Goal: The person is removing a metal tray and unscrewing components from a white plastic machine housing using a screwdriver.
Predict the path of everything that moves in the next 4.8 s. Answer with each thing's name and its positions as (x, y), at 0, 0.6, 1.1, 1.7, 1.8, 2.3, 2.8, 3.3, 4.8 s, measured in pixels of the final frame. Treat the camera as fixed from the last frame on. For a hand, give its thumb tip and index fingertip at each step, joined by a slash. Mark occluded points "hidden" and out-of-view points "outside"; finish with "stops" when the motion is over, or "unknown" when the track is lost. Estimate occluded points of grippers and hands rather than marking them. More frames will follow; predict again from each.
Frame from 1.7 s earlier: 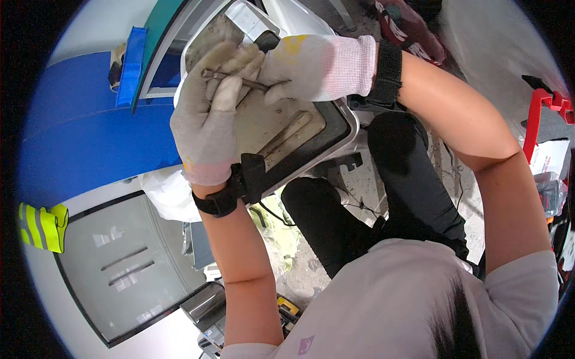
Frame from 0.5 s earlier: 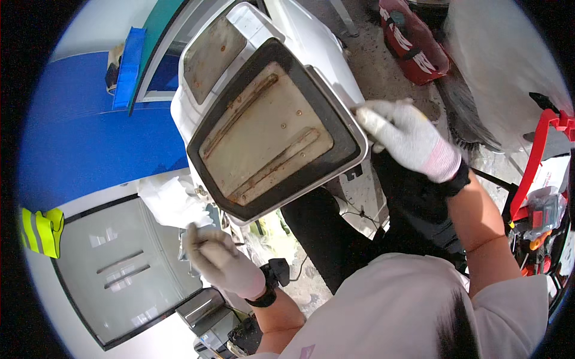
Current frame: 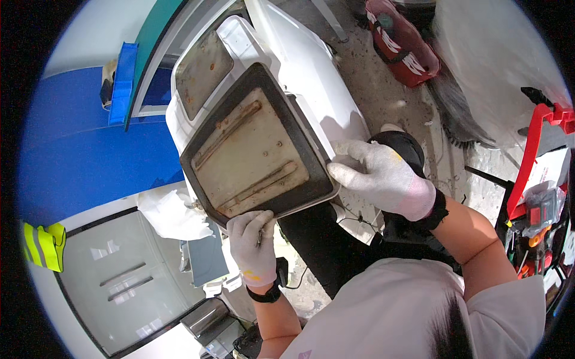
white lid with rusty metal tray and black gasket: (247, 126) (243, 130) (238, 141) (240, 141) (240, 141) (240, 141) (240, 141) (240, 141) (241, 146)
left hand: (273, 223)/(268, 215) (275, 218)/(267, 212) (284, 249)/(273, 236) (341, 266)/(344, 265) (347, 262)/(342, 261) (312, 270)/(310, 261) (330, 266)/(329, 258) (273, 231)/(279, 207) (245, 252)/(243, 227)
right hand: (336, 167)/(335, 164) (332, 172)/(335, 166) (337, 162)/(338, 151) (336, 244)/(328, 236) (333, 246)/(328, 237) (551, 185)/(558, 188) (554, 166)/(553, 166) (557, 151)/(558, 151) (348, 268)/(330, 213)

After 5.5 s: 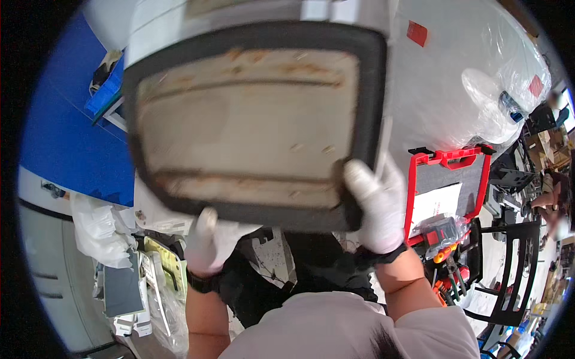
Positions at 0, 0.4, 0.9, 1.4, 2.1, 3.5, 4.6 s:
white lid with rusty metal tray and black gasket: (256, 103) (367, 86) (347, 137) (339, 181) (357, 197) (366, 197) (358, 196)
left hand: (210, 211)/(234, 184) (235, 219)/(250, 203) (227, 232)/(246, 220) (228, 242)/(244, 229) (221, 233)/(236, 227) (223, 235)/(237, 232) (217, 239)/(230, 234)
right hand: (346, 168)/(344, 147) (423, 126)/(432, 116) (371, 142)/(380, 134) (352, 189)/(359, 182) (370, 221)/(378, 210) (388, 218)/(398, 209) (348, 206)/(353, 186)

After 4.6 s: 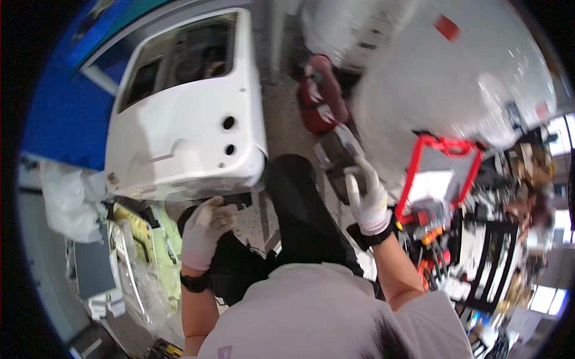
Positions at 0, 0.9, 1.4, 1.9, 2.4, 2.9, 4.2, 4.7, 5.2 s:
red and black folding hex key set: hidden hidden hidden hidden (387, 245) (229, 245) (260, 236) (258, 244) (260, 254)
left hand: (206, 206)/(219, 200) (196, 229)/(209, 219) (187, 237)/(202, 224) (200, 233)/(214, 222) (239, 239)/(259, 231) (227, 248)/(232, 219) (247, 244)/(219, 208) (248, 249)/(234, 208) (254, 255)/(240, 207)
right hand: (352, 178)/(360, 158) (437, 240)/(443, 238) (416, 254)/(427, 253) (421, 258)/(426, 256) (408, 247)/(403, 237) (241, 263)/(237, 248) (268, 255)/(253, 206) (271, 258)/(261, 247) (265, 266)/(248, 246)

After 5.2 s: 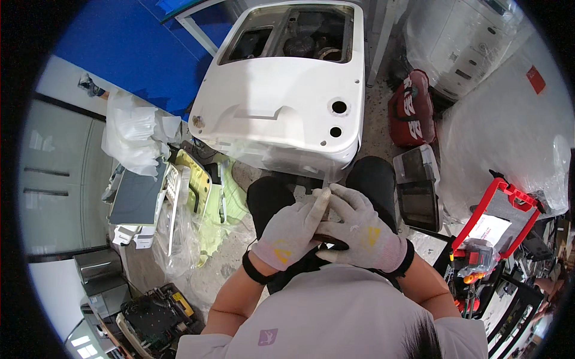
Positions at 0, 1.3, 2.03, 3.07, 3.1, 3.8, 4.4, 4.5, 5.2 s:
red and black folding hex key set: (327, 239) (315, 212) (299, 198) (296, 163) (298, 163) (300, 172) (310, 160) (309, 162) (295, 163)
left hand: (317, 239)/(326, 188) (312, 234)/(319, 208) (291, 219)/(309, 216) (287, 164)/(314, 174) (288, 163)/(315, 173) (291, 170)/(308, 177) (305, 160)/(308, 163) (304, 165)/(307, 167) (290, 160)/(291, 166)
right hand: (327, 251)/(319, 227) (344, 193)/(350, 160) (324, 183)/(322, 163) (362, 144)/(362, 137) (362, 146)/(362, 138) (355, 157)/(355, 149) (357, 159)/(357, 151) unknown

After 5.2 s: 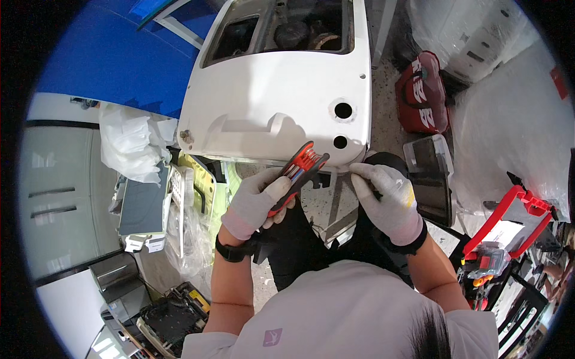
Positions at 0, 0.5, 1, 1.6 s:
red and black folding hex key set: (296, 178) (299, 162) (303, 108) (315, 113)
left hand: (288, 179)/(292, 179) (295, 170)/(287, 165) (331, 132)/(275, 72) (320, 137)/(315, 92)
right hand: (358, 178)/(358, 169) (343, 177)/(334, 123) (302, 161)/(297, 119) (310, 160)/(303, 97)

